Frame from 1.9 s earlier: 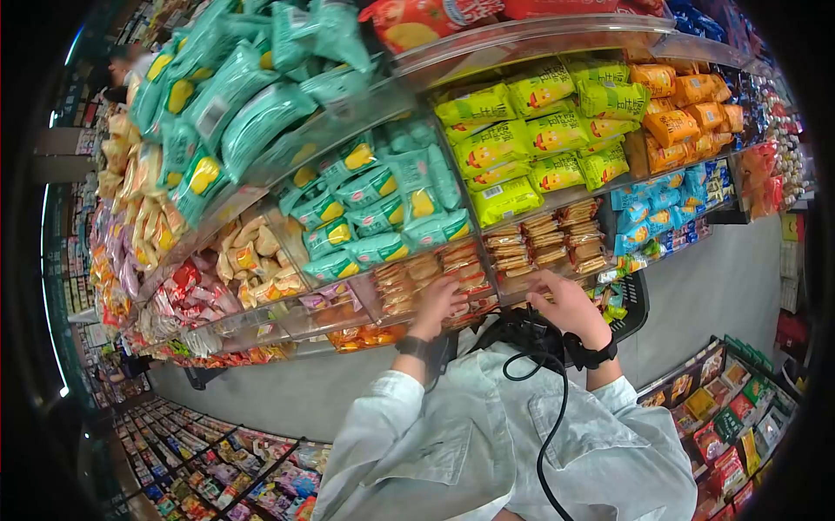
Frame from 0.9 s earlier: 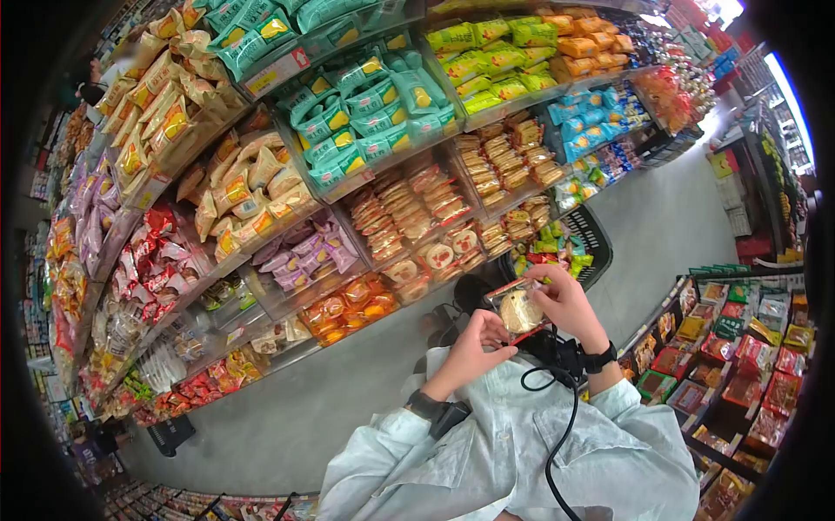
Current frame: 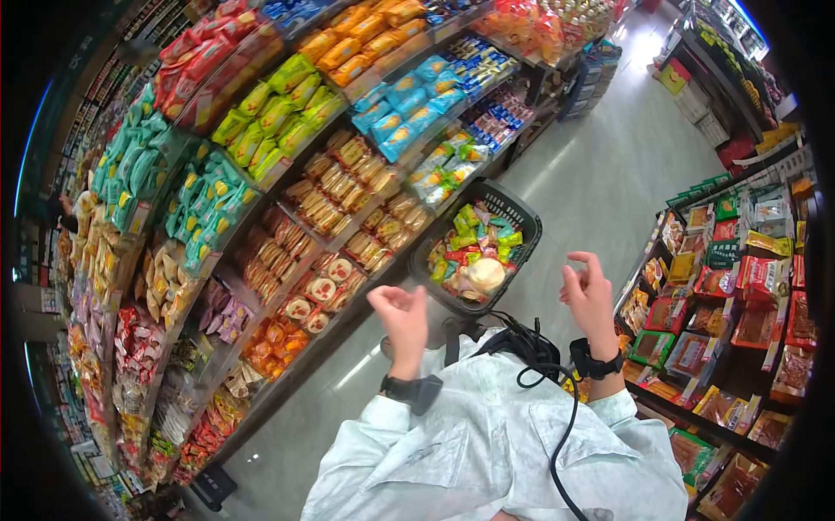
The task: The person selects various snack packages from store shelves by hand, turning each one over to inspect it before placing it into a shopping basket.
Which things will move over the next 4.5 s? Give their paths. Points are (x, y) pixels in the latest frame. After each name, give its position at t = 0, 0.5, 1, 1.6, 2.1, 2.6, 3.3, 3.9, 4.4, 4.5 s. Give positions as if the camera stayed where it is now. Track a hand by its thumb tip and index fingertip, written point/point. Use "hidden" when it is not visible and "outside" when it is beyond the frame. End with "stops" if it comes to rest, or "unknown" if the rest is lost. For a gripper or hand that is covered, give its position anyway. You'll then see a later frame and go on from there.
small yellow and red biscuit packet: hidden hidden hidden hidden hidden (323, 174) (339, 323) (416, 337) (480, 254) (480, 254)
left hand: (421, 287)/(397, 289) (453, 306)/(441, 302) (377, 348)/(372, 343) (330, 340)/(329, 336) (294, 281)/(294, 280) (297, 246)/(294, 244) (336, 348)/(335, 336) (422, 365)/(411, 357) (433, 292)/(422, 289) (442, 298)/(433, 296)
right hand: (564, 269)/(567, 259) (548, 287)/(547, 279) (426, 318)/(425, 306) (338, 310)/(337, 299) (306, 207)/(302, 193) (311, 193)/(306, 179) (350, 323)/(336, 303) (421, 316)/(418, 305) (575, 272)/(572, 273) (564, 274)/(560, 275)

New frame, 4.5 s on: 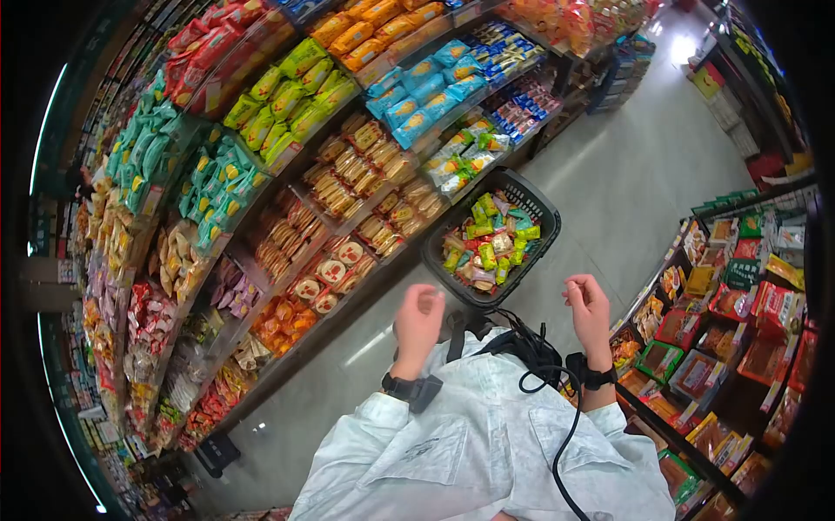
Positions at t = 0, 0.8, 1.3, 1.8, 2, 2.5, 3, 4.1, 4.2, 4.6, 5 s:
round cracker packet with red print: hidden hidden (287, 275) (287, 275) (290, 278) (289, 266) (378, 318) (488, 249) (488, 249) (488, 249) hidden
left hand: (442, 295)/(434, 291) (345, 341)/(343, 331) (302, 321)/(301, 315) (285, 274)/(280, 266) (292, 272)/(285, 265) (247, 271)/(247, 263) (316, 352)/(306, 324) (408, 264)/(390, 259) (417, 277)/(400, 270) (419, 343)/(416, 331) (332, 360)/(329, 350)
right hand: (571, 283)/(567, 283) (395, 300)/(394, 294) (317, 278)/(319, 271) (288, 236)/(289, 232) (297, 232)/(298, 228) (273, 238)/(274, 227) (333, 314)/(331, 297) (592, 281)/(588, 282) (575, 285)/(571, 286) (462, 306)/(463, 302) (358, 337)/(357, 328)

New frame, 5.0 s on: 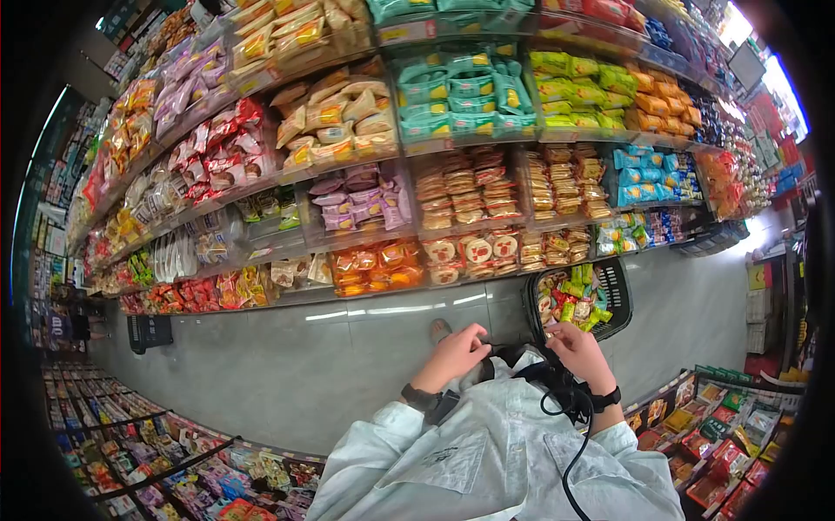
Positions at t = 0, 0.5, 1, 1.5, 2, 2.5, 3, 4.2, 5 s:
teal and yellow snack packet: (474, 125) (474, 125) (474, 125) (476, 112) (509, 272) (574, 343) (654, 315) hidden hidden
left hand: (488, 348)/(484, 335) (454, 318)/(450, 307) (464, 165)/(456, 141) (472, 161)/(450, 124) (490, 301)/(489, 263) (552, 361)/(558, 341) (632, 302)/(630, 287) (468, 288)/(466, 281) (431, 142)/(423, 121)
right hand: (553, 341)/(551, 332) (499, 292)/(496, 282) (509, 125)/(509, 112) (506, 112)/(509, 105) (534, 252)/(535, 249) (597, 330)/(595, 327) (678, 341)/(674, 340) (544, 274)/(542, 268) (455, 118)/(449, 110)

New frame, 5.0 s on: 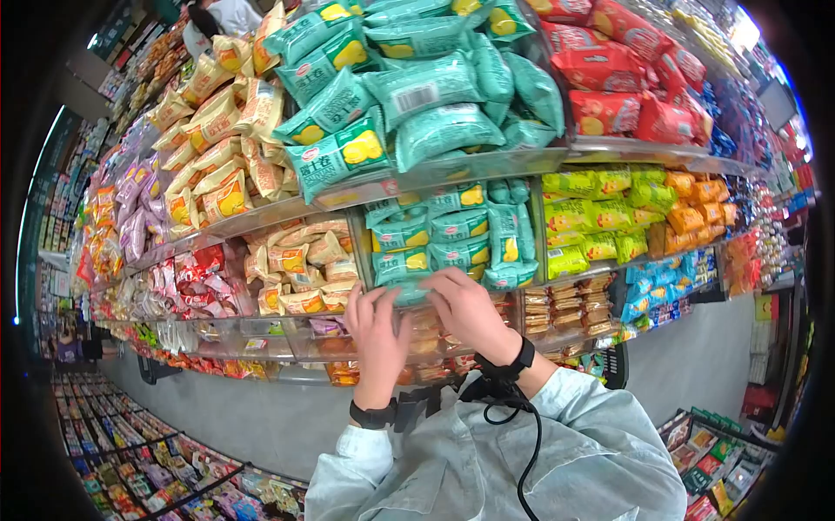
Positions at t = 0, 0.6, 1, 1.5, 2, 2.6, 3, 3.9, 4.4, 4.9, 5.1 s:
teal and yellow snack packet: (407, 293) (479, 445) (508, 479) (615, 453) hidden hidden hidden hidden hidden hidden hidden
teal and yellow snack packet: (505, 234) (505, 234) (505, 234) (505, 234) (505, 234) (505, 234) (505, 234) (500, 264) (492, 411) (509, 483) (536, 480)
left hand: (404, 316)/(394, 293) (462, 460)/(469, 435) (488, 492)/(502, 467) (585, 478)/(601, 453) (580, 471)/(583, 463) (478, 461)/(479, 445) (455, 439)/(455, 426) (516, 302)/(492, 262) (476, 427)/(461, 386) (494, 497)/(504, 475) (523, 503)/(533, 479)
right hand: (431, 295)/(425, 286) (504, 448)/(508, 436) (523, 490)/(540, 473) (613, 474)/(626, 460) (609, 468)/(611, 459) (542, 468)/(547, 456) (519, 432)/(520, 419) (521, 311)/(527, 270) (493, 438)/(499, 426) (521, 496)/(534, 484) (553, 484)/(565, 475)

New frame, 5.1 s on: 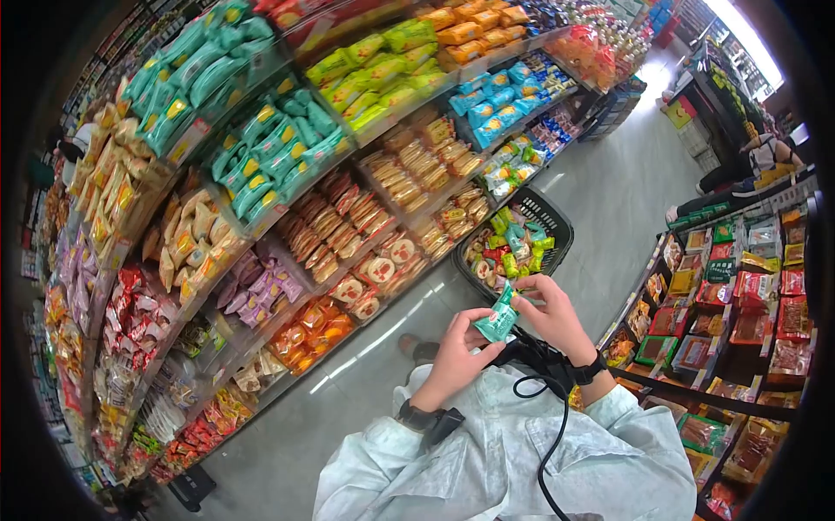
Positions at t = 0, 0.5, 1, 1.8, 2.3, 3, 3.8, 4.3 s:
teal and yellow snack packet: (498, 317) (592, 258) (588, 217) hidden hidden hidden hidden hidden
teal and yellow snack packet: (325, 147) (325, 147) (325, 147) (325, 147) (325, 147) (313, 156) (488, 310) (580, 250)
left hand: (501, 346)/(489, 313) (594, 287)/(584, 266) (527, 218)/(514, 208) (374, 334)/(371, 329) (312, 224)/(309, 220) (296, 168)/(291, 165) (478, 322)/(471, 317) (550, 280)/(538, 264)
right hand: (514, 303)/(519, 287) (610, 245)/(609, 233) (628, 245)/(629, 245) (442, 288)/(439, 278) (363, 176)/(358, 172) (389, 189)/(386, 181) (498, 316)/(497, 284) (597, 265)/(599, 241)

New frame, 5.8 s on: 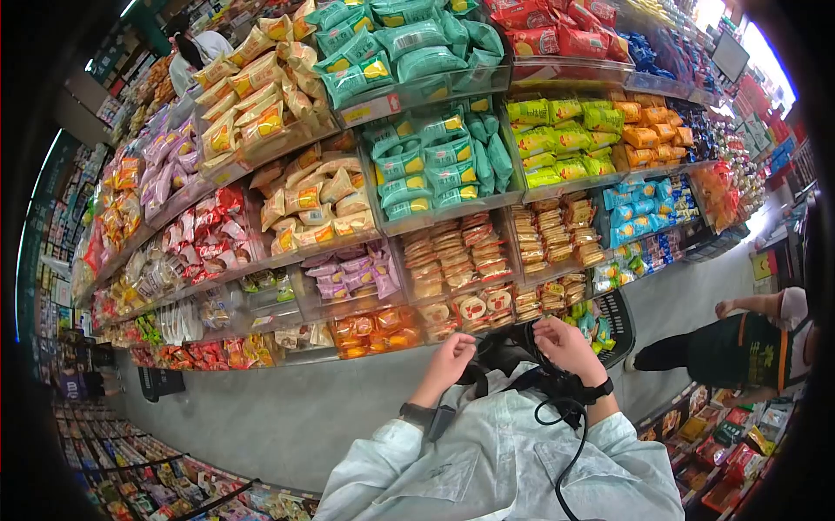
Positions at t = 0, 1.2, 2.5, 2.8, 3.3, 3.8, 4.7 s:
teal and yellow snack packet: (483, 168) (473, 188) (571, 379) (586, 348) (586, 348) (586, 348) hidden
left hand: (473, 347)/(472, 342) (506, 177)/(495, 181) (597, 401)/(602, 381) (623, 402)/(626, 384) (608, 415)/(606, 405) (525, 416)/(524, 403) (412, 320)/(410, 309)
right hand: (538, 340)/(537, 329) (549, 256)/(542, 245) (617, 412)/(628, 387) (641, 407)/(643, 389) (622, 406)/(621, 391) (560, 411)/(562, 396) (488, 253)/(482, 236)

